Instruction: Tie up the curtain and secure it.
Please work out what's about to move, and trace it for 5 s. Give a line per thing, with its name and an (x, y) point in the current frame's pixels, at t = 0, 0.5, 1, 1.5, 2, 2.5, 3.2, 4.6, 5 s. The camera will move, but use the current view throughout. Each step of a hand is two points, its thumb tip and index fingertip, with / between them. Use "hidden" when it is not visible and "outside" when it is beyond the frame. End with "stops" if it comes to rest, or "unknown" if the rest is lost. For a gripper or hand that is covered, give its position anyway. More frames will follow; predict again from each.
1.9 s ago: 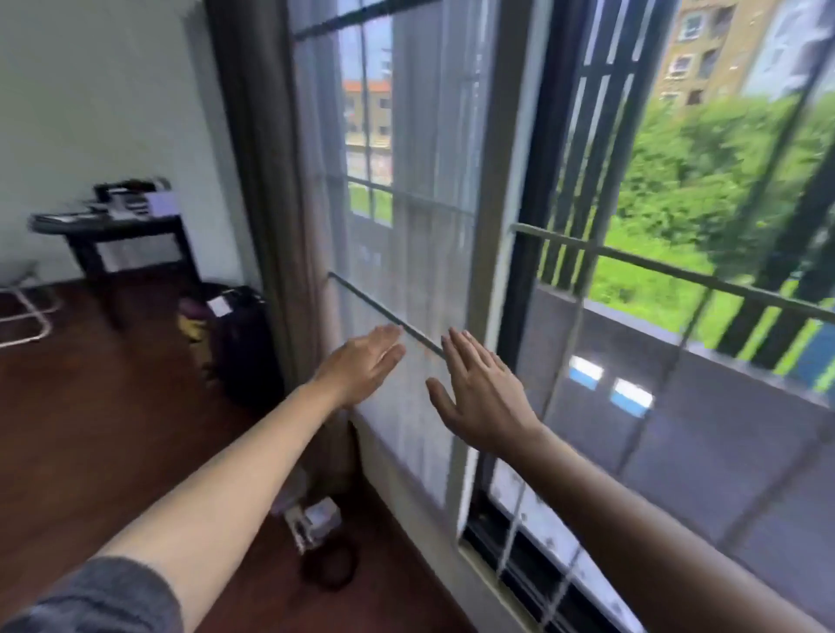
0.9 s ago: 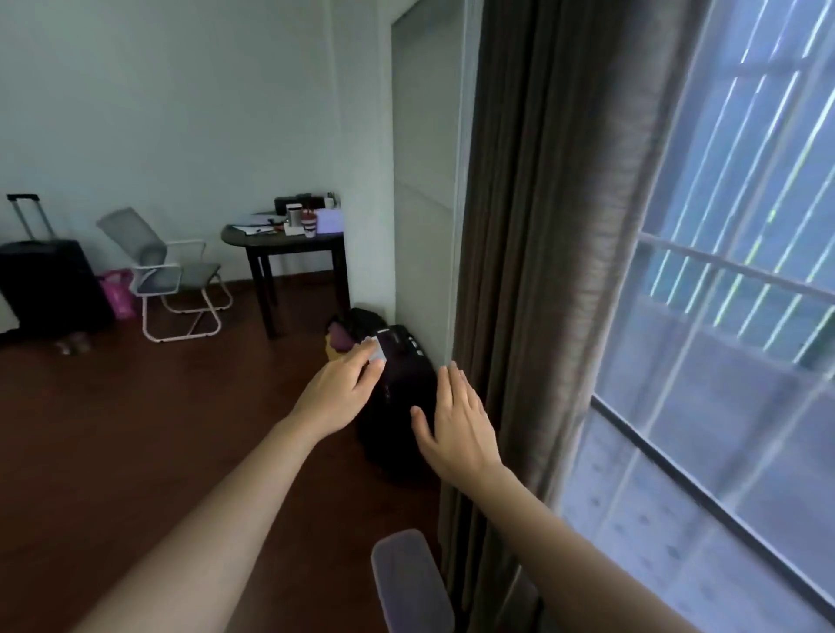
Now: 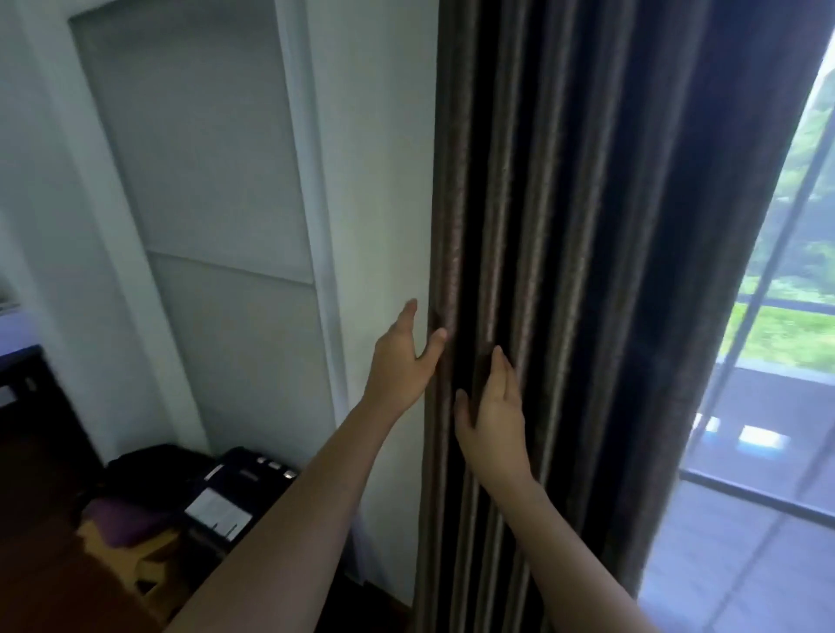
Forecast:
brown pleated curtain: (568, 300) (568, 324) (575, 371) (576, 377) (569, 379) (572, 386) (569, 381) (544, 350) (534, 342)
left hand: (446, 330)/(411, 295) (448, 312)/(457, 298) (464, 374)/(459, 389) (473, 372)/(462, 389) (482, 376)/(456, 384) (482, 374)/(475, 389) (501, 372)/(484, 389) (513, 378)/(494, 388) (534, 384)/(508, 383)
right hand: (461, 390)/(496, 343) (465, 383)/(489, 346) (456, 472)/(469, 437) (496, 410)/(536, 382) (460, 472)/(469, 437) (519, 406)/(549, 371) (488, 459)/(511, 424) (527, 470)/(519, 442) (480, 456)/(474, 424)

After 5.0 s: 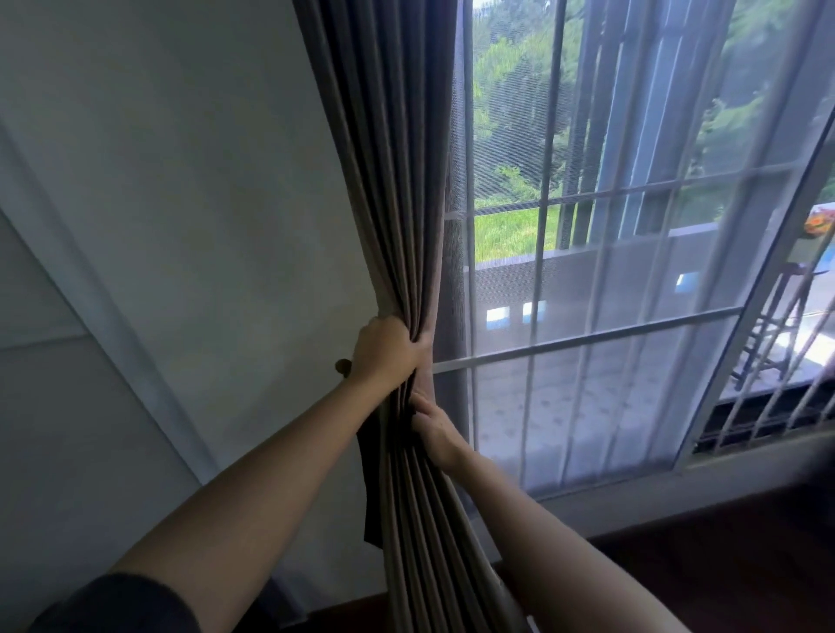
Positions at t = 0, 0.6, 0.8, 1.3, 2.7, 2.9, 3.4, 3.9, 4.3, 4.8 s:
brown pleated curtain: (407, 294) (393, 303) (393, 303) (401, 298) (353, 299) (322, 307) (277, 317) (330, 312) (414, 281) (428, 270)
brown fabric tieback strap: (370, 470) (370, 470) (370, 470) (370, 470) hidden hidden (371, 450) (432, 450) (498, 376) (464, 431)
left hand: (431, 329)/(404, 339) (385, 364)/(392, 360) (387, 362)/(396, 355) (385, 335)/(386, 341) (371, 335)/(342, 337) (336, 340)/(311, 344) (296, 337)/(269, 345) (355, 339)/(335, 348) (424, 308)/(406, 311) (438, 293)/(413, 289)
right hand: (409, 417)/(386, 393) (415, 367)/(403, 341) (415, 364)/(408, 343) (426, 370)/(410, 357) (385, 378)/(374, 375) (392, 393)/(387, 394) (346, 433)/(343, 423) (398, 409)/(413, 412) (458, 357)/(472, 361) (443, 396)/(438, 383)

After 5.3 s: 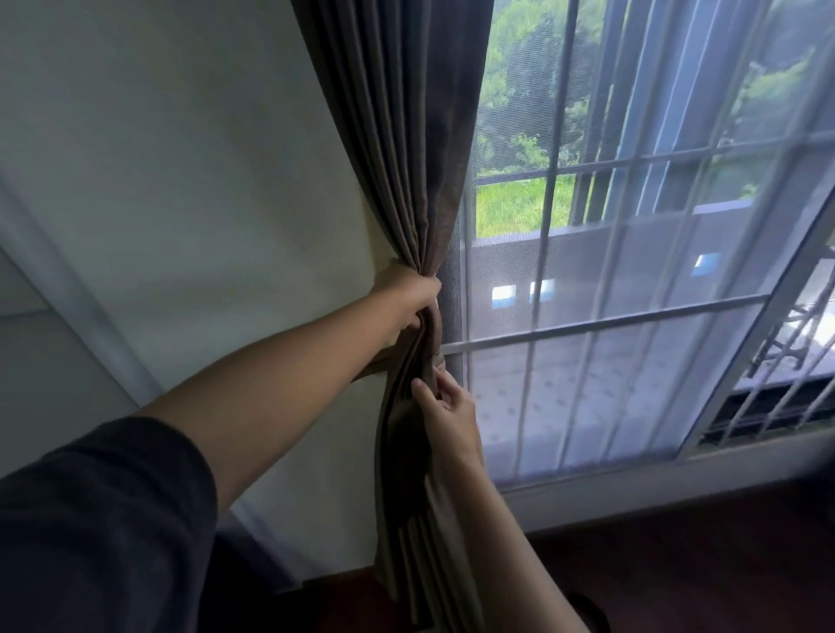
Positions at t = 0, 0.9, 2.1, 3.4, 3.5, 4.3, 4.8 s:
brown pleated curtain: (423, 248) (428, 245) (422, 308) (419, 321) (420, 319) (416, 326) (416, 319)
brown fabric tieback strap: (411, 424) (404, 357) (392, 384) (425, 402) (426, 400) (429, 415) (425, 401)
left hand: (433, 281)/(423, 283) (448, 280)/(425, 274) (386, 381)/(396, 378) (411, 377)/(431, 374) (412, 377)/(434, 373) (404, 401)/(422, 397) (440, 410)/(418, 388)
right hand: (412, 381)/(415, 370) (401, 345)/(421, 343) (409, 381)/(425, 384) (429, 379)/(445, 367) (431, 381)/(433, 369) (438, 394)/(435, 394) (436, 380)/(430, 371)

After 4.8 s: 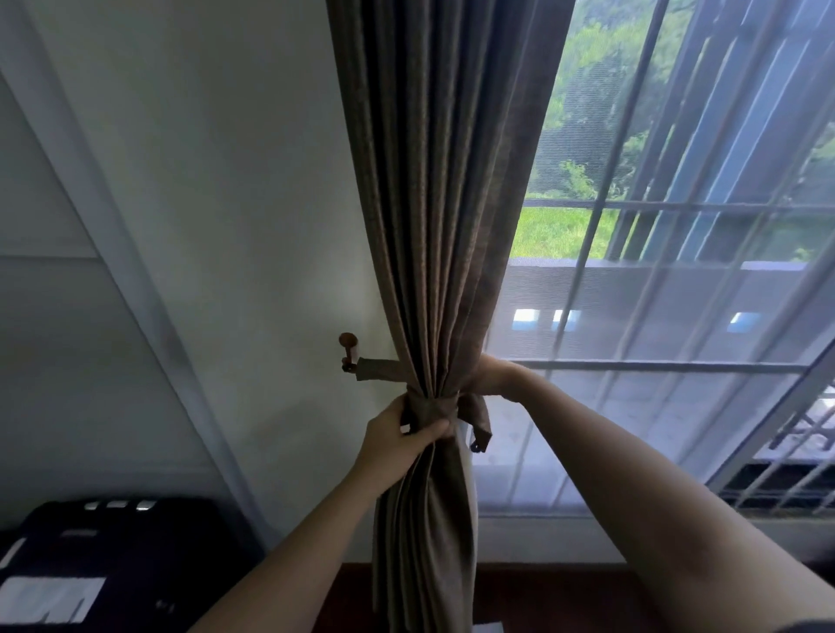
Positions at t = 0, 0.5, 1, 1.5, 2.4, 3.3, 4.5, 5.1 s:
brown pleated curtain: (438, 326) (444, 328) (444, 326) (435, 324) (450, 314) (445, 318) (426, 334) (409, 334)
brown fabric tieback strap: (433, 409) (440, 397) (444, 392) (427, 381) (399, 392) (393, 380) stops
left hand: (447, 421)/(429, 395) (447, 403)/(422, 394) (467, 425)/(434, 420) (425, 401)/(425, 415) (372, 385)/(372, 387) (345, 350)/(337, 350) (397, 439)/(390, 433) (405, 459)/(383, 451)
right hand: (447, 391)/(443, 380) (463, 390)/(456, 388) (470, 385)/(457, 376) (426, 367)/(430, 375) (422, 356)/(443, 350) (408, 353)/(428, 350) (423, 442)/(431, 434) (438, 437)/(440, 423)

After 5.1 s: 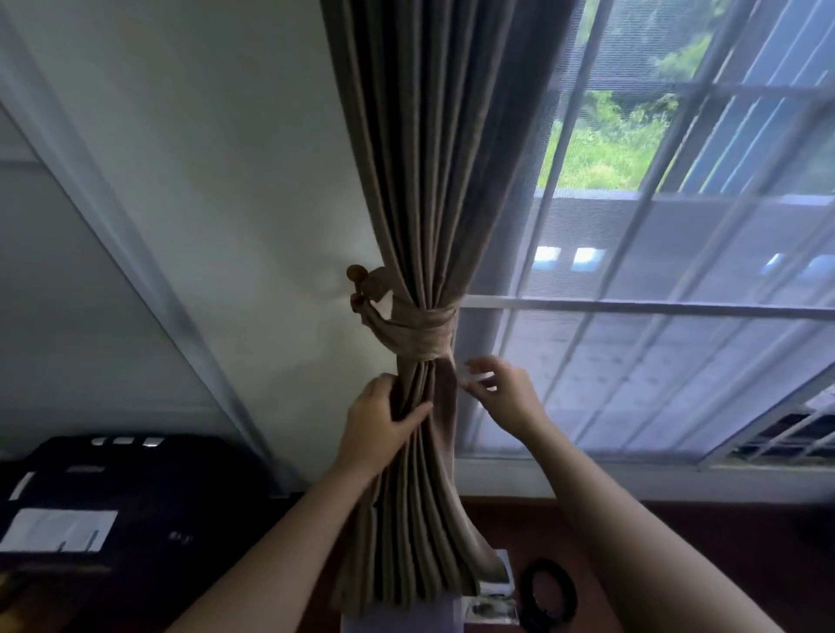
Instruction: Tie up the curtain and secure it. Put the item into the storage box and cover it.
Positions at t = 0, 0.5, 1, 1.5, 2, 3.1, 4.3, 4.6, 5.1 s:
brown pleated curtain: (428, 268) (436, 268) (440, 263) (423, 259) (407, 255) (399, 521) stops
translucent purple lid: (402, 620) (402, 620) (402, 620) (402, 620) (402, 620) (402, 620) outside outside outside
translucent purple storage box: hidden (402, 624) (402, 624) (402, 624) (402, 624) (402, 624) outside outside outside
left hand: (426, 408)/(400, 399) (427, 396)/(413, 368) (410, 408)/(396, 395) (358, 389)/(351, 386) (394, 409)/(379, 405) (388, 591)/(365, 570) outside outside outside
right hand: (462, 385)/(464, 369) (453, 377)/(448, 377) (459, 399)/(473, 364) (399, 414)/(412, 389) (434, 407)/(429, 387) (470, 584)/(486, 554) outside outside outside

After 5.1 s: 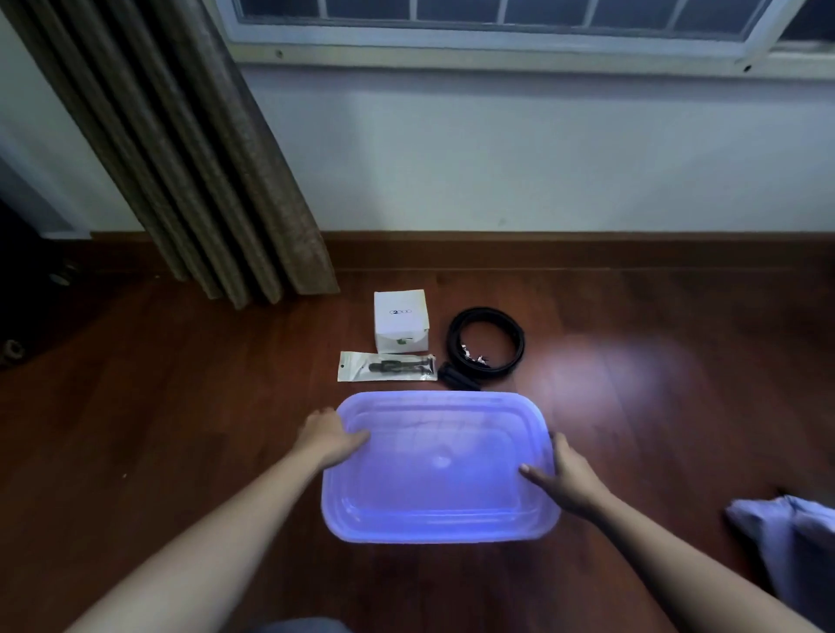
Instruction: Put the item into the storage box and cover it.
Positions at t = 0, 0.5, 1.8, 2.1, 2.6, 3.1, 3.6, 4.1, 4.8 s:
translucent purple lid: (441, 463) (436, 458) (290, 362) (218, 419) (235, 440) (232, 427) stops
small white cardboard box: (401, 321) (401, 321) (401, 321) (401, 321) (401, 321) (401, 321) (401, 321) (402, 319) (396, 450)
left hand: (366, 423)/(334, 415) (368, 403)/(346, 398) (221, 378)/(222, 368) (152, 457)/(149, 459) (175, 484)/(157, 493) (277, 377)/(252, 364) (408, 339)/(399, 300) (408, 335)/(410, 314) (379, 477)/(398, 455)
right hand: (519, 466)/(542, 435) (513, 462)/(540, 440) (345, 291)/(369, 249) (199, 447)/(232, 401) (230, 478)/(246, 436) (305, 365)/(331, 333) (506, 415)/(520, 375) (510, 425)/(520, 387) (507, 425)/(521, 390)

